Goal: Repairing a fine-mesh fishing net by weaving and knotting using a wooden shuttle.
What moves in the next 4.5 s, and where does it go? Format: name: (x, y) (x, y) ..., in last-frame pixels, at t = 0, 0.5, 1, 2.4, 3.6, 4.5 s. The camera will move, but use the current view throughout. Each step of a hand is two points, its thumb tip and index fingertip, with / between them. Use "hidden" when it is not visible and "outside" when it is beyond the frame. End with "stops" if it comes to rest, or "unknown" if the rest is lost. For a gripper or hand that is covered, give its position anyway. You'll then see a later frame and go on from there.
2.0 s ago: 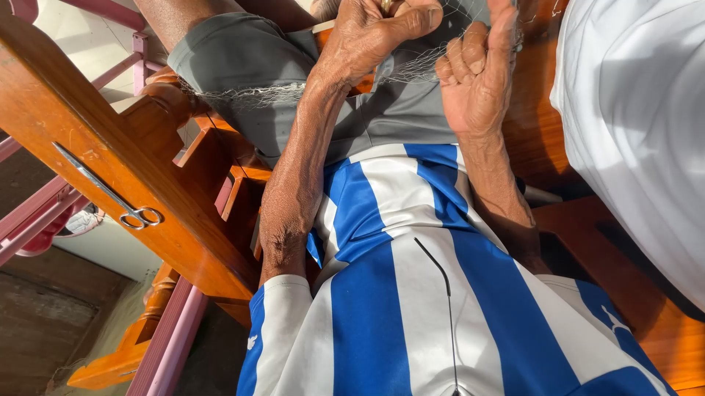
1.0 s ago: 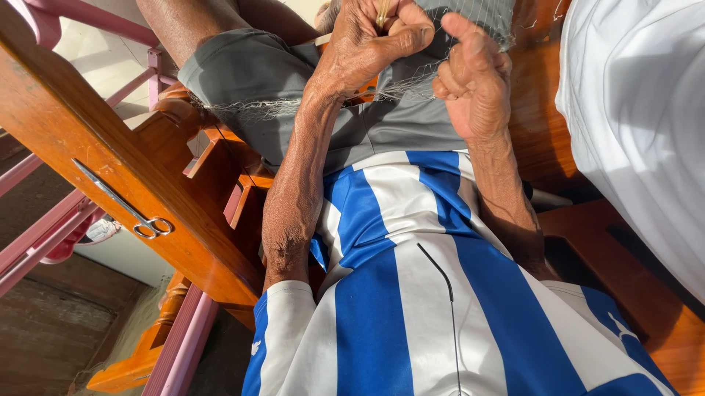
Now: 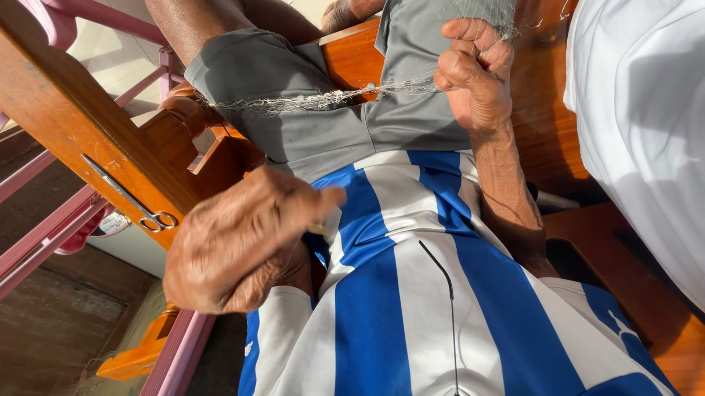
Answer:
wooden netting shuttle: (316, 228) (250, 123) hidden (427, 23) (445, 136) (395, 144)
fine-mesh fishing net: (419, 85) (419, 90) (420, 93) (417, 94) (473, 31) (414, 91)
left hand: (296, 223)/(334, 202) (320, 89)/(331, 57) outside (421, 9)/(422, 17) (448, 157)/(475, 151) (384, 143)/(395, 127)
right hand: (446, 57)/(443, 35) (463, 61)/(458, 65) (458, 62)/(458, 62) (459, 66)/(459, 69) (466, 56)/(468, 67) (466, 72)/(469, 61)

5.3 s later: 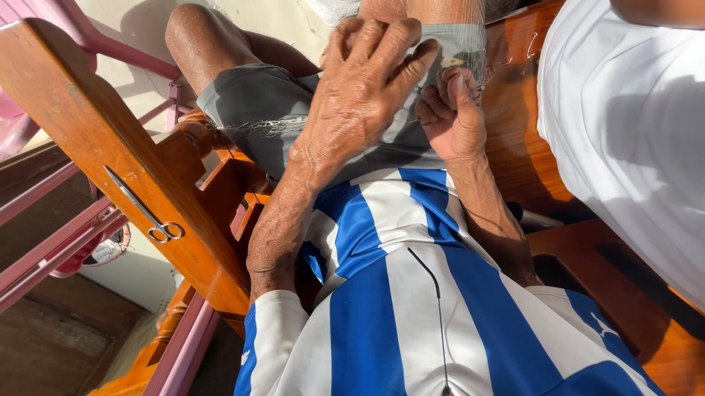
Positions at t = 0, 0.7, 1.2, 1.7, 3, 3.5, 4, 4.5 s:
wooden netting shuttle: (438, 59) (402, 52) (422, 90) hidden hidden (375, 139) (377, 139) (362, 132)
fine-mesh fishing net: (460, 55) (435, 63) (449, 64) (402, 119) (407, 129) (409, 125) (412, 108) (407, 111)
left hand: (420, 66)/(429, 41) (404, 52)/(404, 44) (427, 111)/(448, 92) (402, 189)/(417, 176) (410, 165)/(417, 153) (383, 139)/(392, 130) (386, 138)/(389, 124) (373, 132)/(375, 120)
right hand: (460, 80)/(447, 84) (439, 83)/(430, 93) (433, 94)/(430, 94) (436, 90)/(424, 97) (445, 106)/(426, 112) (452, 100)/(430, 106) (472, 83)/(456, 72) (468, 74)/(449, 69)

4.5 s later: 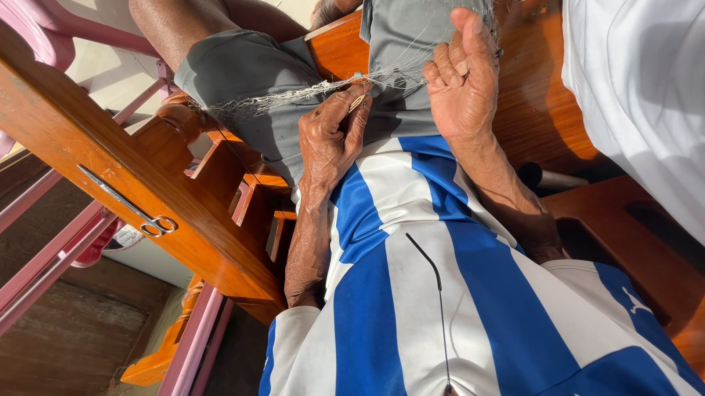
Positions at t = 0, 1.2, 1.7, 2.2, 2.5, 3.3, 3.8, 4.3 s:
wooden netting shuttle: (356, 105) (386, 141) (361, 117) (344, 108) (373, 132) (443, 136) (504, 92) (402, 40)
fine-mesh fishing net: (405, 75) (407, 83) (404, 85) (402, 80) (405, 90) (399, 81) stops
left hand: (368, 103)/(369, 88) (402, 138)/(410, 129) (375, 111)/(377, 98) (353, 103)/(359, 90) (360, 134)/(382, 111) (405, 120)/(421, 119) (465, 109)/(471, 104) (361, 42)/(393, 17)
right hand: (476, 23)/(452, 19) (443, 46)/(444, 61) (452, 42)/(431, 32) (465, 29)/(449, 22) (448, 45)/(431, 39) (418, 71)/(433, 34) (431, 56)/(439, 49) (445, 42)/(436, 55)

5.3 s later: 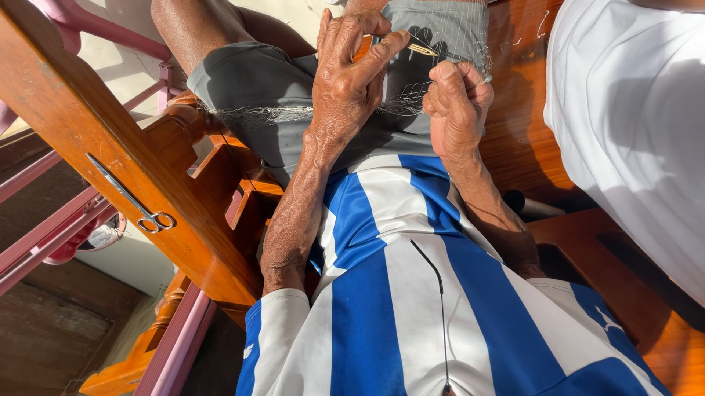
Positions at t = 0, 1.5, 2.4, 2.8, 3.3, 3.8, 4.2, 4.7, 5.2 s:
wooden netting shuttle: (408, 45) (373, 42) (351, 99) (354, 168) (387, 163) (384, 179) (342, 119) (385, 127) (371, 112)
fine-mesh fishing net: (408, 102) (407, 102) (410, 103) (408, 106) (405, 111) (406, 103) (407, 109) (399, 115) (397, 122)
left hand: (386, 45)/(404, 39) (391, 54)/(389, 22) (369, 101)/(363, 97) (375, 166)/(387, 150) (383, 155)/(400, 145) (392, 160)/(417, 151) (365, 114)/(369, 117) (378, 126)/(370, 118) (362, 112)/(354, 110)
right hand: (444, 66)/(436, 86) (441, 66)/(427, 70) (449, 70)/(439, 83) (452, 68)/(438, 79) (432, 77)/(411, 79) (434, 74)/(426, 90) (460, 69)/(437, 52) (420, 100)/(411, 87) (412, 109)/(406, 99)

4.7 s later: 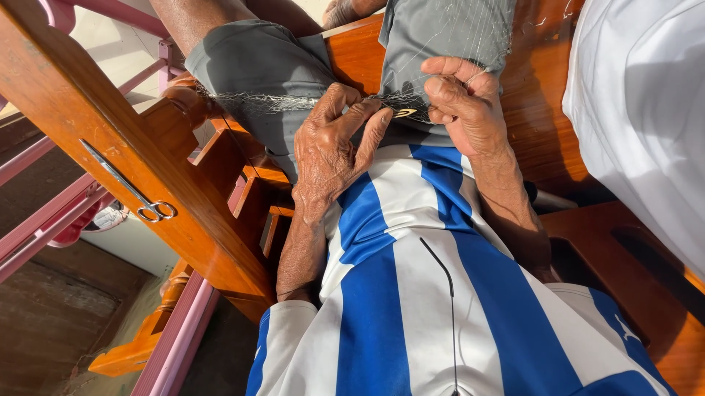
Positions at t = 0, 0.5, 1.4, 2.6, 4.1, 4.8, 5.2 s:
wooden netting shuttle: (394, 113) (380, 97) (356, 90) (403, 70) (360, 227) (521, 233) (441, 95)
fine-mesh fishing net: (410, 100) (407, 107) (412, 92) (420, 87) (416, 99) (407, 95) (473, 31)
left hand: (387, 113)/(379, 103) (371, 97)/(362, 94) (348, 94)/(341, 94) (398, 68)/(381, 73) (412, 216)/(414, 211) (522, 260)/(543, 240) (438, 113)/(455, 91)
right hand: (433, 84)/(423, 69) (423, 93)/(418, 82) (480, 55)/(457, 38) (492, 52)/(472, 40) (457, 71)/(446, 65) (418, 110)/(439, 58) (460, 64)/(444, 75)

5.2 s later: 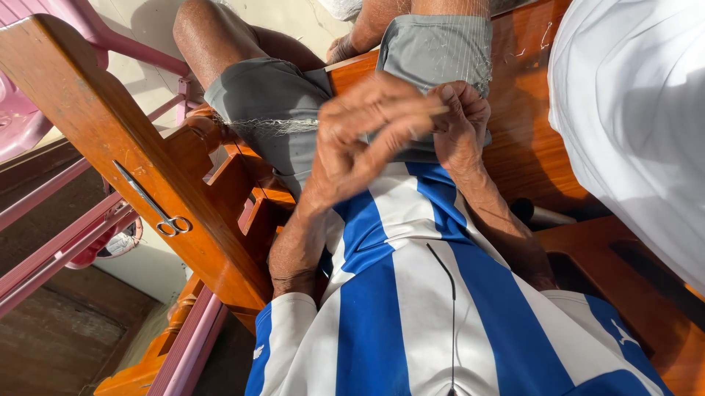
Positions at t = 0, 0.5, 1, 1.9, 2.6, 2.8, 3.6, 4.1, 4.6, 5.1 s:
wooden netting shuttle: (424, 112) (392, 73) (394, 86) (368, 19) (377, 26) (384, 26) (353, 101) (379, 120) (372, 129) (366, 136)
fine-mesh fishing net: (457, 61) (408, 115) (409, 118) (413, 94) (411, 84) (410, 84) (398, 114) (396, 100) (391, 103) (393, 114)
left hand: (422, 128)/(435, 108) (391, 72)/(412, 71) (407, 87)/(422, 85) outside/(382, 20) (404, 40)/(415, 47) (414, 30)/(415, 46) (383, 117)/(378, 133) (405, 121)/(412, 117) (395, 132)/(401, 124) (390, 136)/(397, 129)
right hand: (446, 89)/(434, 99) (453, 82)/(440, 102) (451, 81)/(440, 102) (479, 66)/(455, 60) (477, 65)/(450, 59) (476, 66)/(451, 60) (413, 101)/(407, 89) (409, 82)/(415, 88) (407, 83)/(415, 91) (414, 95)/(407, 68)

